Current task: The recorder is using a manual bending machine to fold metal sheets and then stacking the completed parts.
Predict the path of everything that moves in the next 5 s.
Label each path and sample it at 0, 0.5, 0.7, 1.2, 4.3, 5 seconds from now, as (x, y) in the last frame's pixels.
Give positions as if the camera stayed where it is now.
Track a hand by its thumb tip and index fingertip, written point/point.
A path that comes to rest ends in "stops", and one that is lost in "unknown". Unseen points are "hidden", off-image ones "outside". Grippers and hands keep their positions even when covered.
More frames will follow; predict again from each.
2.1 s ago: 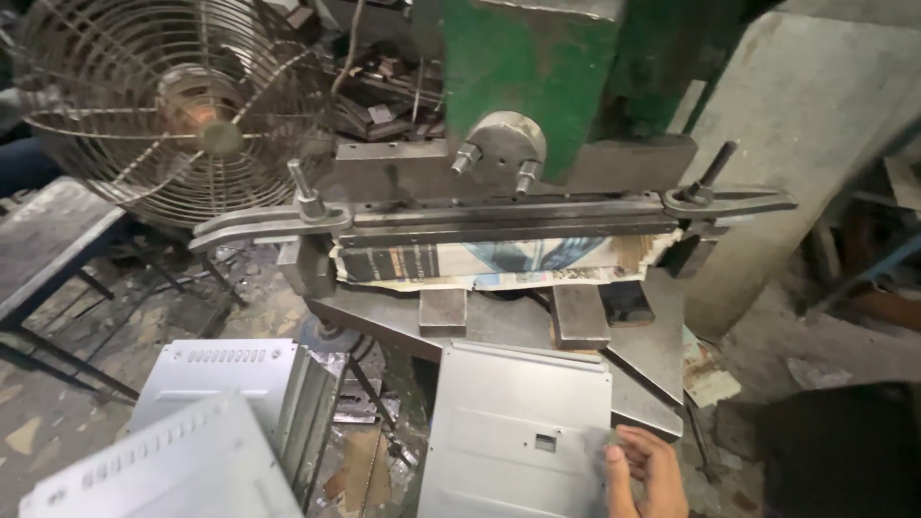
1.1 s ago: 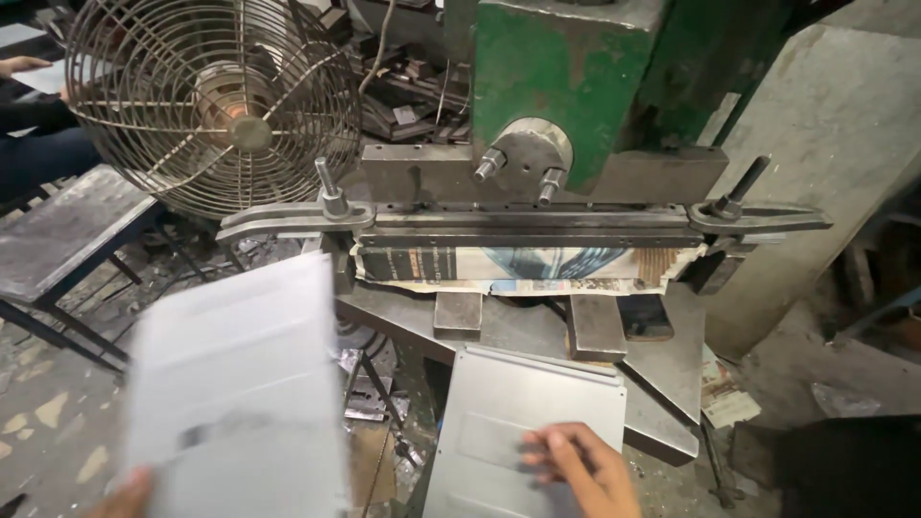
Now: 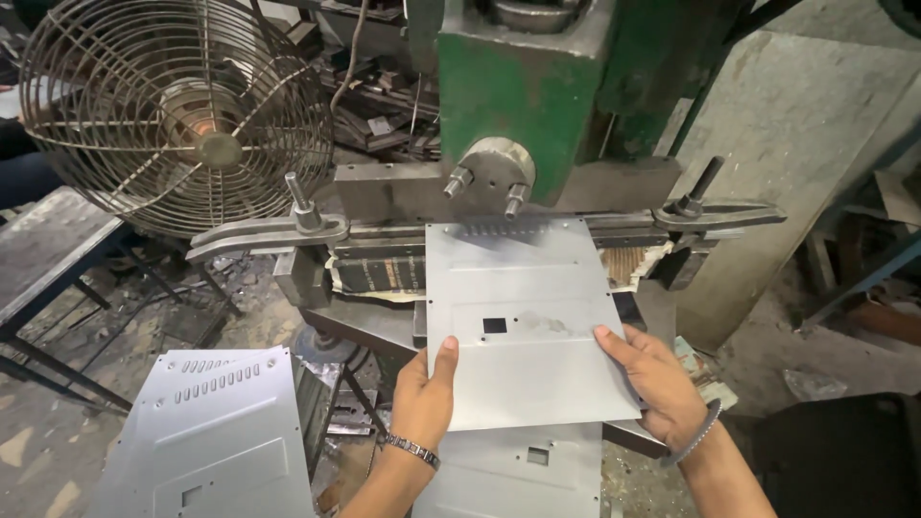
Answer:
grey vented metal sheet: (524, 322) (540, 367) (507, 483) (513, 326) (520, 476) (520, 476)
grey vented metal sheet: (209, 453) (209, 453) (209, 453) (209, 453) hidden (526, 325)
left hand: (450, 340)/(462, 346) (461, 382)/(458, 376) (458, 438)/(428, 419) (452, 329)/(448, 321) unknown
right hand: (601, 331)/(581, 335) (576, 339)/(600, 264) (546, 434)/(550, 365) (592, 315)/(581, 328) (618, 331)/(602, 319) (592, 305)/(582, 313)

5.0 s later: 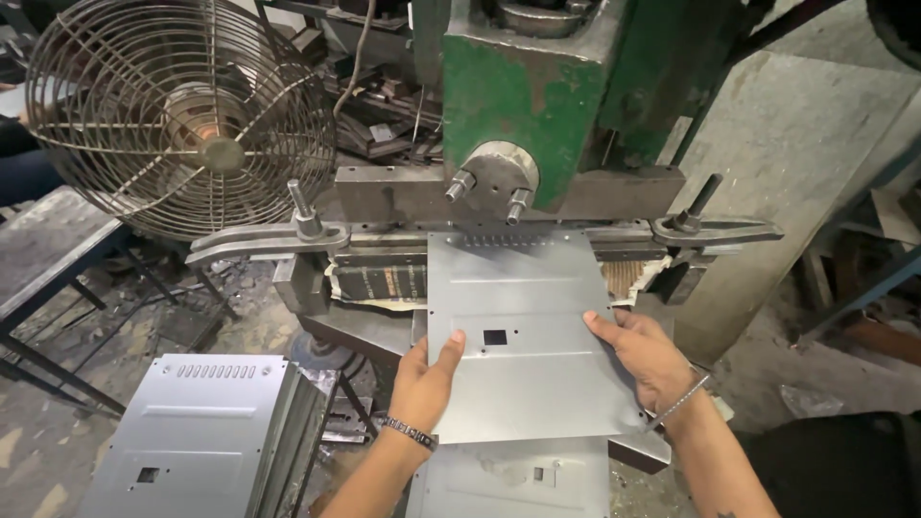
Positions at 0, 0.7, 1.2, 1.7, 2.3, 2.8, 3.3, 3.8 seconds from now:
grey vented metal sheet: (524, 334) (512, 341) (500, 410) (527, 330) (529, 335) (527, 328) (516, 463) (500, 463)
left hand: (458, 334)/(469, 335) (455, 343)/(459, 345) (443, 344)/(422, 306) (449, 320)/(454, 341) (447, 320)/(452, 328) (455, 335)/(455, 336) (443, 472)/(422, 446) (428, 461)/(416, 451)
right hand: (588, 317)/(578, 324) (557, 304)/(590, 247) (533, 379)/(540, 372) (584, 304)/(585, 321) (584, 306)/(589, 323) (597, 317)/(599, 324) (566, 482)/(612, 476) (599, 458)/(630, 438)

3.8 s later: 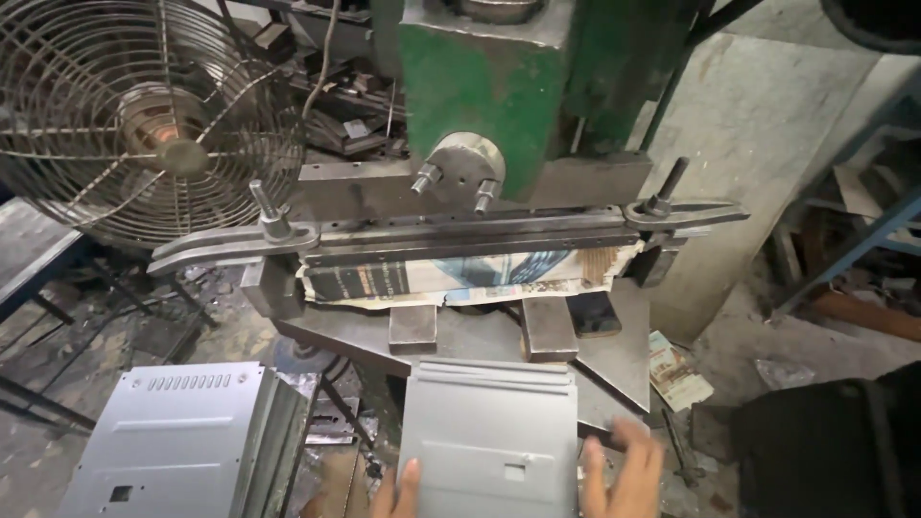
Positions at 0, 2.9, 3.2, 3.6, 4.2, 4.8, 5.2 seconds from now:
grey vented metal sheet: (170, 450) hidden (479, 352) (503, 325) (505, 328) (473, 395) (493, 324)
right hand: (589, 443)/(620, 422) (575, 392)/(550, 389) (564, 364)/(543, 362) (589, 328)/(570, 337) (583, 329)/(585, 318) (528, 387)/(516, 388) (562, 303)/(550, 311)

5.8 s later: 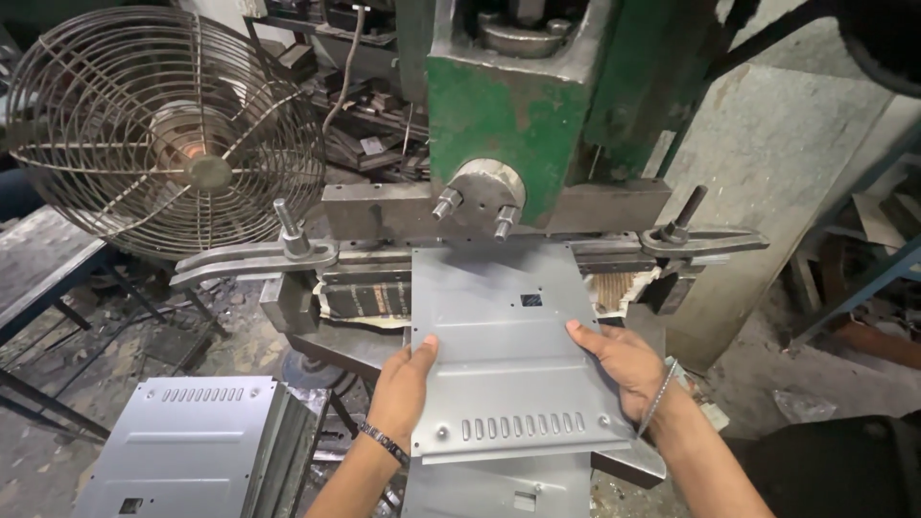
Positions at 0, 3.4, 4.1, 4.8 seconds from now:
grey vented metal sheet: (509, 348) (500, 501) stops
grey vented metal sheet: (176, 460) (416, 384) (514, 340) (500, 372)
left hand: (431, 337)/(448, 339) (334, 465)/(339, 448) (444, 358)/(455, 361) (456, 438)/(456, 400)
right hand: (572, 325)/(559, 334) (546, 404)/(516, 401) (595, 365)/(571, 365) (594, 362)/(626, 306)

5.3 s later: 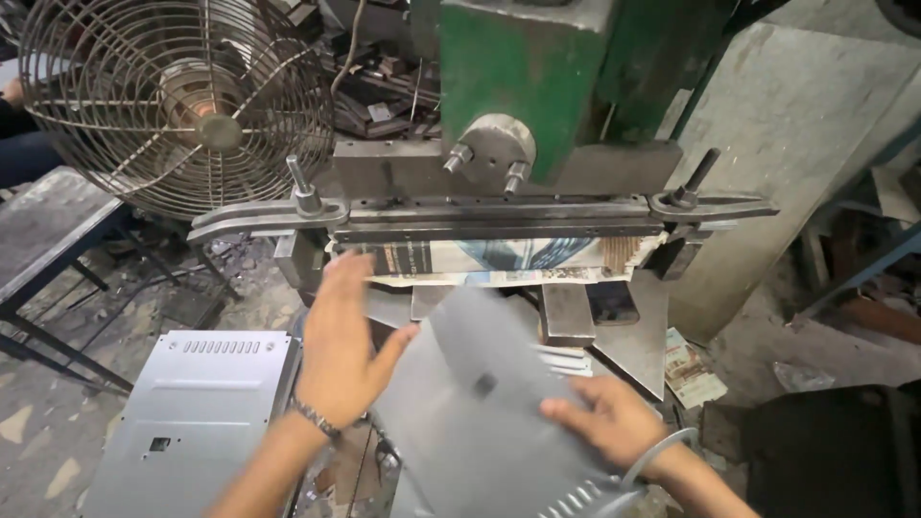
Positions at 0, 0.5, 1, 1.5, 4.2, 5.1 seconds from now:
grey vented metal sheet: (489, 417) (519, 295) (525, 298) (517, 311) (498, 448) (521, 491)
left hand: (420, 339)/(385, 282) (448, 308)/(466, 311) (450, 307)/(463, 312) (446, 332)/(451, 322) unknown
right hand: (541, 414)/(541, 410) (588, 292)/(571, 303) (590, 294)/(571, 305) (589, 308)/(579, 312) (579, 426)/(588, 397) (554, 414)/(520, 407)

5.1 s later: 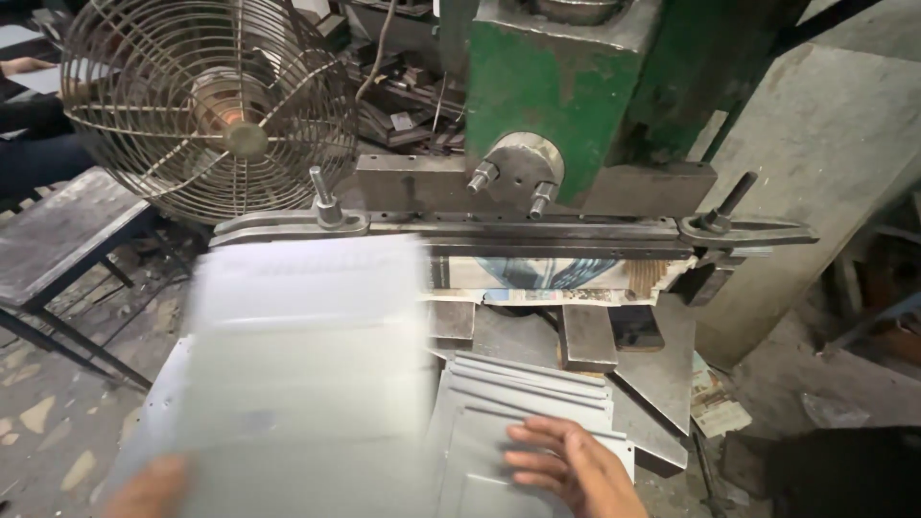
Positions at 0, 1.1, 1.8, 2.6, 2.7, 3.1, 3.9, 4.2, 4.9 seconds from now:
grey vented metal sheet: hidden (547, 325) (533, 375) (538, 326) (537, 320) (542, 328) (543, 347) (531, 476) (531, 476)
grey vented metal sheet: hidden (247, 444) (247, 444) (247, 444) (247, 444) (247, 444) (247, 444) (246, 437) (390, 398)
right hand: (573, 436)/(538, 427) (613, 317)/(594, 321) (564, 353)/(577, 283) (602, 306)/(604, 314) (603, 303)/(614, 312) (605, 310)/(603, 322) (615, 354)/(609, 363) (678, 388)/(671, 390) (573, 389)/(537, 390)

